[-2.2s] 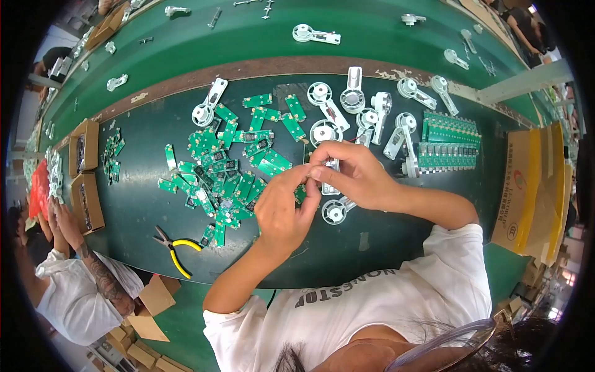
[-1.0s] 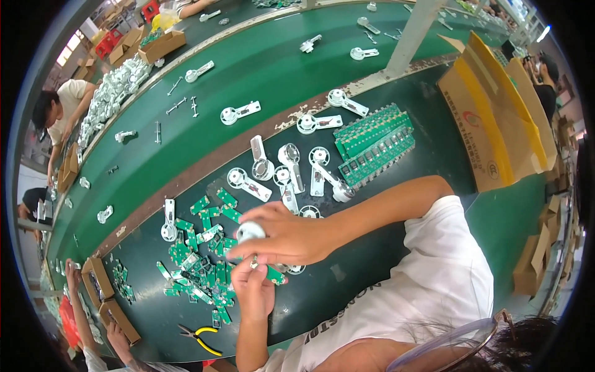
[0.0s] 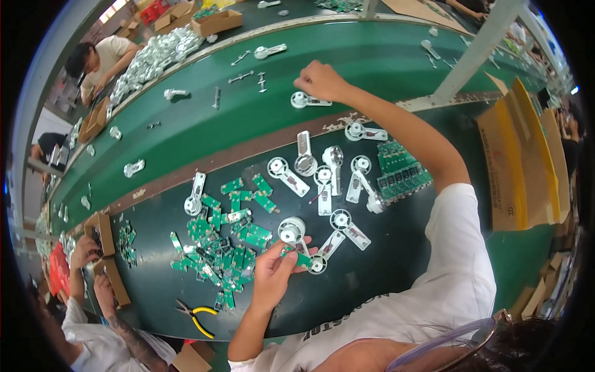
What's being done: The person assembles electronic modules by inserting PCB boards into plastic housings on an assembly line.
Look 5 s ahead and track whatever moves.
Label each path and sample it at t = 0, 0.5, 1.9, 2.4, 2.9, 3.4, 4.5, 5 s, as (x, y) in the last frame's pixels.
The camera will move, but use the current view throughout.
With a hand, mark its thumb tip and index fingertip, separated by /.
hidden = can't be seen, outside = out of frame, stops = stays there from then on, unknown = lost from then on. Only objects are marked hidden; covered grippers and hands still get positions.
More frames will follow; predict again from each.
white plastic housing: (296, 236) (279, 239) (289, 242) (291, 247) (284, 245) (293, 248) (256, 97) (256, 97)
green circuit board: (297, 257) (278, 262) (296, 255) (301, 260) (293, 258) (302, 264) (261, 102) (261, 102)
white plastic housing: (314, 76) (309, 123) (307, 132) stops
white plastic housing: (305, 74) (324, 144) (319, 157) stops
white plastic housing: (310, 100) (306, 151) (304, 160) stops
white plastic housing: (134, 168) (134, 168) (134, 168) (134, 168) (134, 168) (134, 168) (181, 137) (273, 250)
left hand: (293, 252)/(301, 235) (276, 247)/(290, 231) (309, 259)/(311, 262) (313, 258)/(305, 254) (309, 252)/(292, 233) (316, 249)/(302, 236) (311, 266)/(306, 261) (285, 253)/(281, 253)
right hand: (298, 88)/(303, 77) (306, 164)/(299, 137) (313, 244)/(306, 248) (313, 246)/(313, 247) (310, 253)/(305, 249) (319, 242)/(309, 247) (191, 145)/(172, 140) (299, 233)/(290, 203)

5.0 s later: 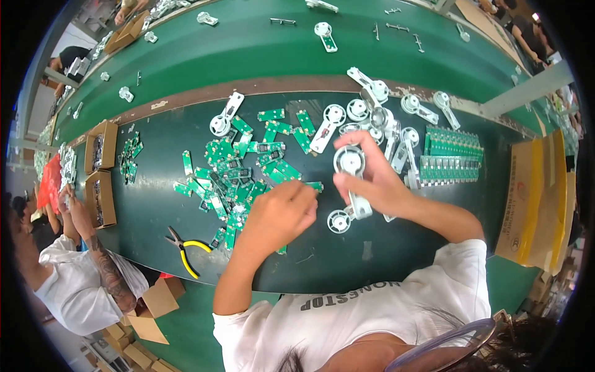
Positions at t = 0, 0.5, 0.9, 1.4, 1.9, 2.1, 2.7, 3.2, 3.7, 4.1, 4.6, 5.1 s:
white plastic housing: (352, 175) (352, 168) (350, 168) (348, 163) (348, 165) (350, 162) (348, 162) (349, 164) (335, 170) (327, 181) (345, 171) (343, 167)
green circuit board: hidden (315, 209) (304, 198) (312, 187) (327, 192) (328, 190) (321, 194) (323, 198) (327, 195) (327, 198) (325, 200) (322, 198)
left hand: (309, 203)/(306, 200) (325, 203)/(329, 193) (318, 197)/(313, 193) (312, 191)/(300, 168) (323, 204)/(322, 183) (328, 204)/(325, 184) (322, 200)/(317, 192) (326, 202)/(323, 191) (330, 202)/(327, 196) (335, 205)/(329, 205) (330, 206)/(324, 204) (327, 202)/(321, 199)
right hand: (339, 181)/(335, 148) (337, 179)/(336, 141) (337, 193)/(325, 190) (335, 193)/(335, 193) (339, 189)/(337, 192) (340, 188)/(339, 191) (334, 193)/(335, 196) stops

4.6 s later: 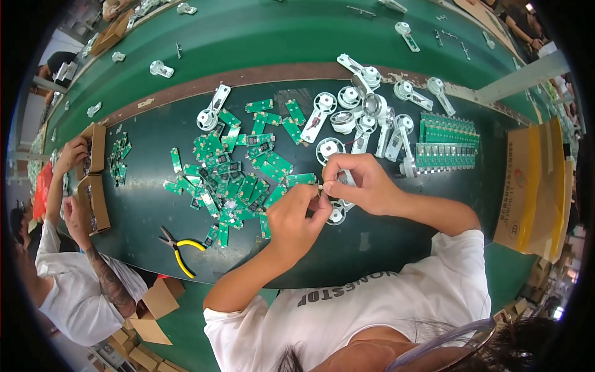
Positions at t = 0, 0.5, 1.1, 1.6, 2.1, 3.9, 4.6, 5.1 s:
white plastic housing: (335, 160) (333, 156) (335, 155) (332, 157) (332, 155) (338, 172) (303, 160) (293, 160)
green circuit board: (317, 191) (314, 188) (316, 188) (315, 187) (315, 185) (330, 194) (308, 189) (303, 185)
left hand: (323, 196)/(316, 195) (320, 193)/(312, 190) (324, 193)/(317, 193) (321, 192)/(314, 189) (320, 190)/(316, 184) (329, 194)/(330, 193) (311, 184)/(305, 186) (303, 181)/(299, 186)
right hand: (327, 189)/(331, 190) (326, 186)/(331, 186) (325, 187)/(330, 187) (323, 185)/(328, 186) (322, 183)/(326, 184) (351, 184)/(339, 183) (290, 16)/(283, 11) (310, 155)/(280, 136)

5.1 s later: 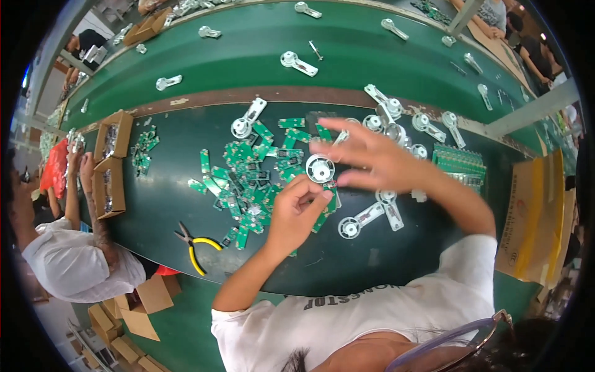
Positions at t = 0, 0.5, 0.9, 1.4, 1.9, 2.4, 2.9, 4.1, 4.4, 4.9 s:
white plastic housing: (323, 175) (352, 184) (359, 186) (362, 187) (362, 187) (361, 187) (362, 189) (354, 182) (357, 184) (345, 77)
green circuit board: (328, 198) (355, 204) (356, 205) (359, 207) (361, 206) (362, 207) (362, 207) (352, 198) (353, 202) (345, 89)
left hand: (328, 195)/(324, 199) (344, 205)/(340, 204) (346, 209)/(339, 209) (341, 204)/(335, 208) (345, 203)/(341, 204) (344, 202)/(338, 208) (349, 209)/(342, 209) (346, 208)/(338, 181) (346, 210)/(336, 187) (335, 200)/(310, 155)
right hand: (339, 172)/(317, 151) (356, 195)/(354, 191) (357, 198)/(355, 198) (360, 191)/(354, 193) (362, 190)/(358, 190) (360, 194)/(360, 192) (363, 199)/(364, 197) (359, 204)/(358, 193) (349, 202)/(343, 179) (332, 84)/(323, 65)

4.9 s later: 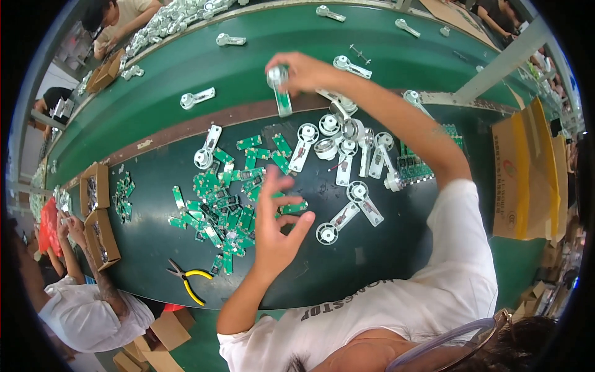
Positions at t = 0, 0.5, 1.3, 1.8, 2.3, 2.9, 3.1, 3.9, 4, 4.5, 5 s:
white plastic housing: (280, 88) (340, 57) stops
green circuit board: (283, 100) (345, 60) stops
white plastic housing: (351, 66) (355, 63) (318, 184) (327, 184) (321, 182) (318, 192) (321, 183) (325, 181) (324, 181) (320, 181) (319, 182)
green circuit board: hidden hidden (295, 230) (296, 221) (293, 206) (288, 205) (310, 210) stops
left hand: (301, 213)/(268, 174) (287, 208)/(285, 200) (318, 223)/(306, 208) (301, 211)/(299, 210) (294, 213)/(288, 202) (290, 209)/(272, 190) (313, 215)/(305, 202) (310, 214)/(303, 210) stops
right hand: (279, 94)/(266, 77) (353, 67)/(339, 51) (316, 200)/(311, 163) (318, 211)/(304, 208) (318, 209)/(319, 209) (314, 214)/(317, 214) (316, 208)/(318, 210) stops

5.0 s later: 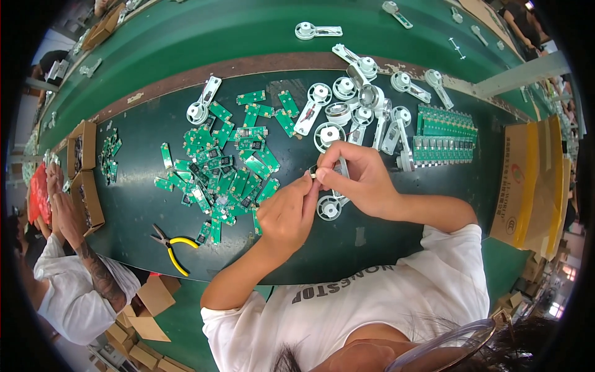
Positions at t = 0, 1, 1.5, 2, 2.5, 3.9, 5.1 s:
white plastic housing: (333, 149) (331, 148) (327, 145) (323, 158) (318, 157) (309, 151) (318, 162)
green circuit board: (311, 174) (312, 172) (297, 183) (319, 192) (314, 183) (324, 170) (324, 189)
left hand: (313, 181)/(307, 178) (312, 181)/(307, 175) (296, 169)/(293, 174) (318, 185)/(315, 187) (311, 179)/(306, 179) (311, 175)/(293, 149) (319, 192)/(299, 153)
right hand: (320, 174)/(323, 177) (318, 177)/(322, 178) (323, 165)/(311, 146) (337, 168)/(324, 156) (336, 167)/(325, 166) (328, 168)/(324, 155) (328, 183)/(336, 168)

